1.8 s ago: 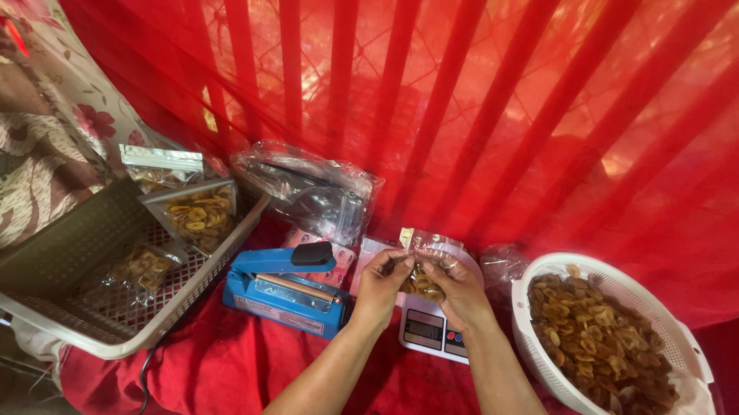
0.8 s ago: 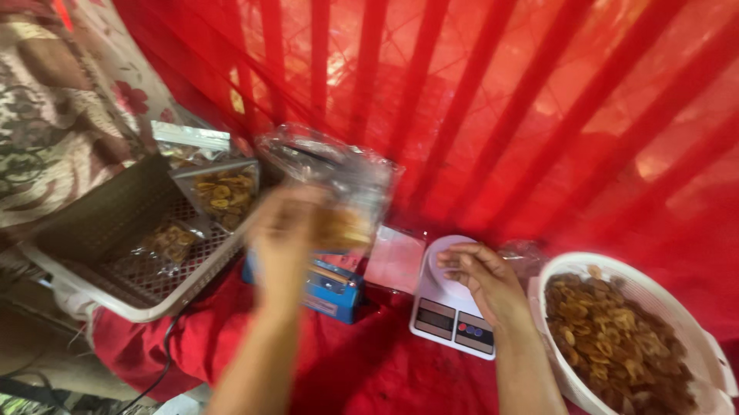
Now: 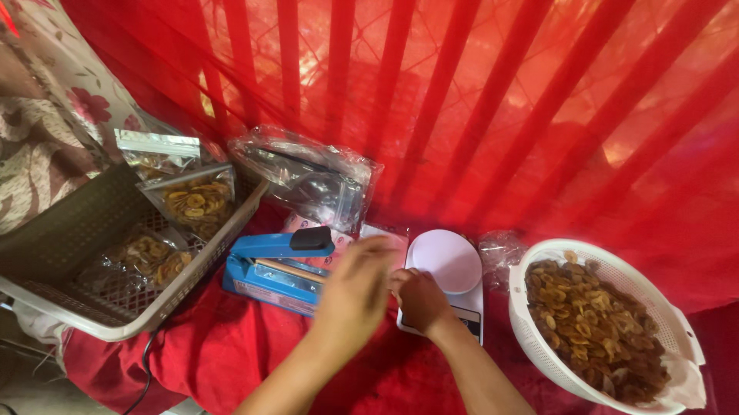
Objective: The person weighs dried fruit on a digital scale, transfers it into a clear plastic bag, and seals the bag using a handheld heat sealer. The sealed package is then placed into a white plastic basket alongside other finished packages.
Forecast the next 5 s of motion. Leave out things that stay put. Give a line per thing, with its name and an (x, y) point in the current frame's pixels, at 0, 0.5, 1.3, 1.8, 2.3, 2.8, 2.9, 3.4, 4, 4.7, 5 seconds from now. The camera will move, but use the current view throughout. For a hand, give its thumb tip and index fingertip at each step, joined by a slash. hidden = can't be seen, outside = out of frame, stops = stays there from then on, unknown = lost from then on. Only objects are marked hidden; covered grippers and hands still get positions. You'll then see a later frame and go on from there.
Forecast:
small clear plastic bag: hidden (384, 251) (428, 231) (451, 221) (479, 242) (518, 254) (517, 255) (516, 274) (513, 275) (503, 267) (505, 269)
left hand: (384, 276)/(392, 256) (381, 275)/(378, 271) (396, 217)/(420, 232) (451, 220)/(451, 222) (472, 234)/(467, 228) (514, 258)/(524, 250) (509, 256)/(520, 247) (512, 279)/(518, 266) (508, 280)/(513, 269) (498, 273)/(505, 256) (500, 275)/(508, 259)
right hand: (399, 297)/(393, 293) (412, 286)/(403, 277) (464, 247)/(455, 246) (500, 232)/(515, 217) (496, 238)/(508, 232) (604, 285)/(604, 283) (618, 302)/(615, 296) (623, 312)/(623, 297) (590, 299)/(585, 271) (578, 289)/(576, 278) (589, 326)/(589, 318)

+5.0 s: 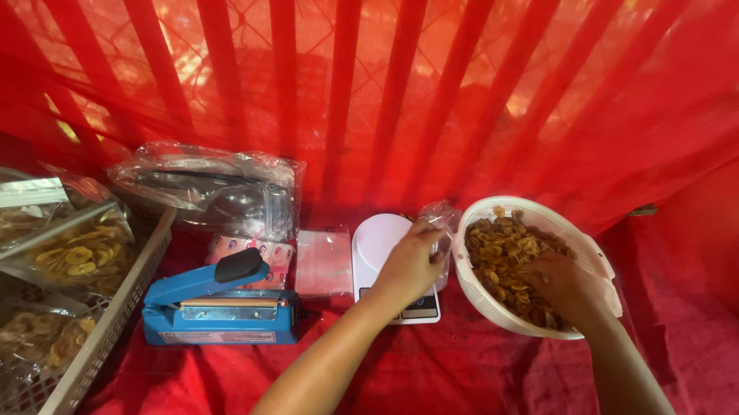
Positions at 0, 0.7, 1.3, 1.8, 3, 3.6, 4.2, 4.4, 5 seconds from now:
small clear plastic bag: (446, 247) (450, 249) (453, 254) (454, 255) (452, 247) (452, 250) (458, 266) (458, 263) (456, 256)
dried banana chip: hidden hidden hidden hidden hidden hidden (515, 260) (470, 250) hidden
left hand: (442, 255)/(446, 237) (450, 257)/(446, 242) (451, 267)/(454, 247) (451, 264)/(454, 242) (442, 257)/(448, 232) (447, 260)/(451, 236) (457, 277)/(458, 252) (454, 269)/(459, 244) (451, 265)/(455, 244)
right hand: (526, 277)/(524, 269) (477, 244)/(469, 235) (518, 252)/(512, 245) (491, 234)/(488, 228) (521, 276)/(523, 265) (522, 257)/(523, 253) (530, 263)/(527, 255) (482, 253)/(479, 240) (535, 276)/(532, 270)

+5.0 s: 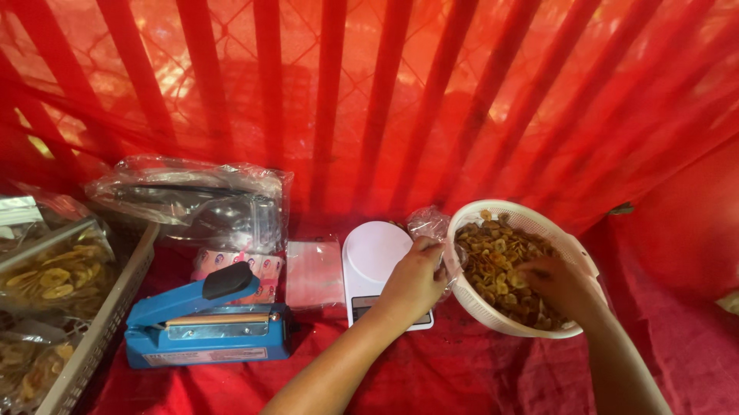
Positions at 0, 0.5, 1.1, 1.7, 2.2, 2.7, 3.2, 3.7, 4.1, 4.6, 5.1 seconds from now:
small clear plastic bag: (449, 262) (448, 261) (446, 256) (441, 251) (437, 253) (440, 254) (441, 257) (440, 255) (439, 253) (446, 263) (440, 254)
left hand: (444, 271)/(448, 249) (442, 271)/(445, 250) (444, 266)/(443, 243) (439, 262)/(437, 239) (432, 260)/(434, 241) (433, 263)/(433, 240) (441, 266)/(440, 245) (439, 262)/(437, 236) (434, 260)/(435, 230) (443, 270)/(441, 251) (438, 264)/(437, 236)
right hand: (526, 277)/(523, 272) (523, 276)/(526, 270) (496, 249)/(498, 243) (529, 252)/(525, 236) (514, 257)/(516, 249) (508, 241)/(505, 234) (501, 238)/(500, 239) (473, 238)/(469, 228) (537, 263)/(532, 254) (464, 250)/(458, 244) (488, 277)/(487, 249)

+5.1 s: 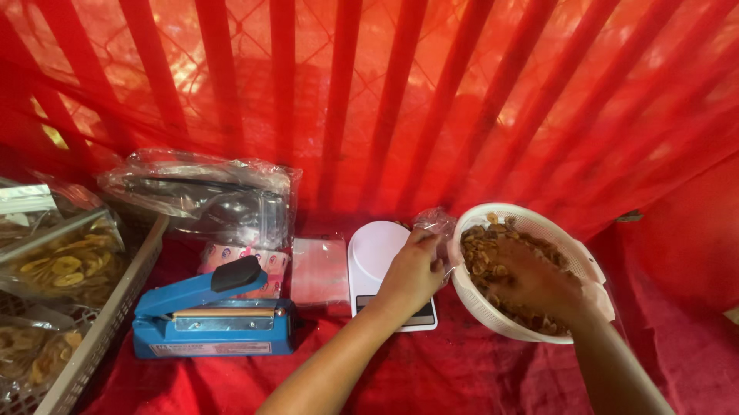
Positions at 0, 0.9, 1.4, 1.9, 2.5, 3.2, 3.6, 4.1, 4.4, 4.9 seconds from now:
left hand: (446, 264)/(445, 236) (447, 266)/(448, 246) (447, 264)/(448, 241) (452, 270)/(452, 250) (445, 262)/(444, 238) stops
right hand: (495, 278)/(494, 250) (511, 278)/(516, 275) (497, 259)/(497, 254) (494, 253)/(497, 253) (488, 288)/(495, 285) (486, 248)/(486, 247) (503, 269)/(504, 266) (495, 254)/(496, 248) (525, 273)/(517, 262) (537, 257)/(531, 247)

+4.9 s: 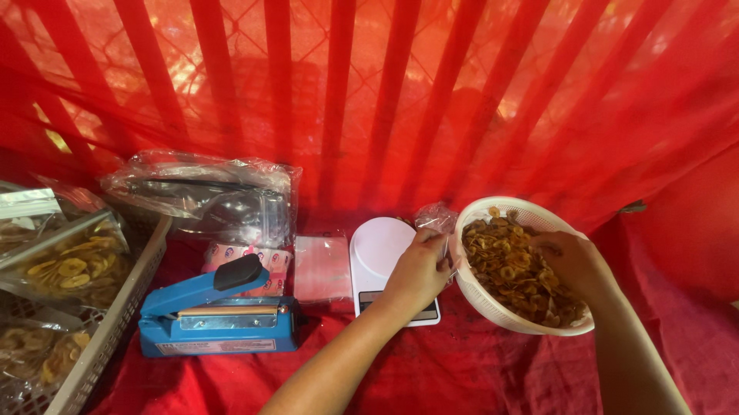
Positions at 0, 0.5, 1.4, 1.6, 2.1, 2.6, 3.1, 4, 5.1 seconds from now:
left hand: (451, 261)/(450, 233) (452, 262)/(450, 238) (455, 266)/(451, 244) (459, 267)/(453, 245) (451, 260)/(451, 240) (454, 260)/(449, 243) (453, 264)/(448, 241) (437, 254)/(440, 226) (452, 259)/(446, 240)
right hand: (538, 249)/(532, 240) (518, 243)/(518, 238) (488, 246)/(495, 243) (483, 239)/(481, 233) (513, 249)/(510, 240) (514, 260)/(513, 255) (494, 245)/(499, 243) (507, 266)/(519, 241) (510, 254)/(512, 250)

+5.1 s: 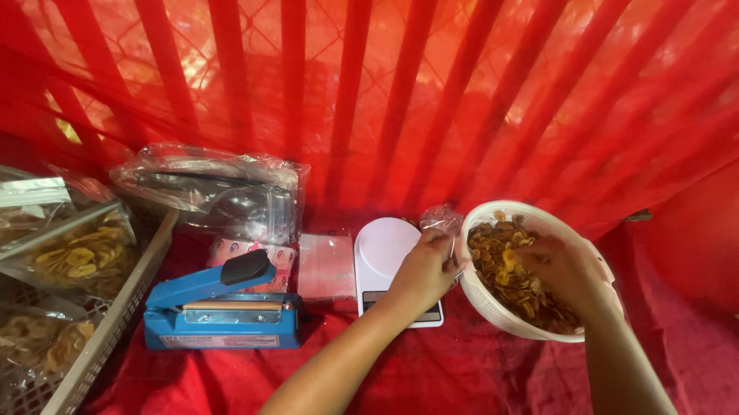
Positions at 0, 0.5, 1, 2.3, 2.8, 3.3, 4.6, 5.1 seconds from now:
left hand: (460, 261)/(455, 242) (459, 261)/(458, 241) (458, 261)/(454, 234) (453, 259)/(455, 230) (459, 262)/(457, 240) (451, 258)/(453, 240) (446, 257)/(453, 236) (445, 254)/(449, 226)
right hand: (517, 258)/(520, 254) (478, 244)/(479, 240) (514, 269)/(515, 254) (529, 247)/(526, 239) (511, 246)/(509, 242) (467, 239)/(460, 225) (539, 254)/(531, 245) (530, 304)/(537, 265)

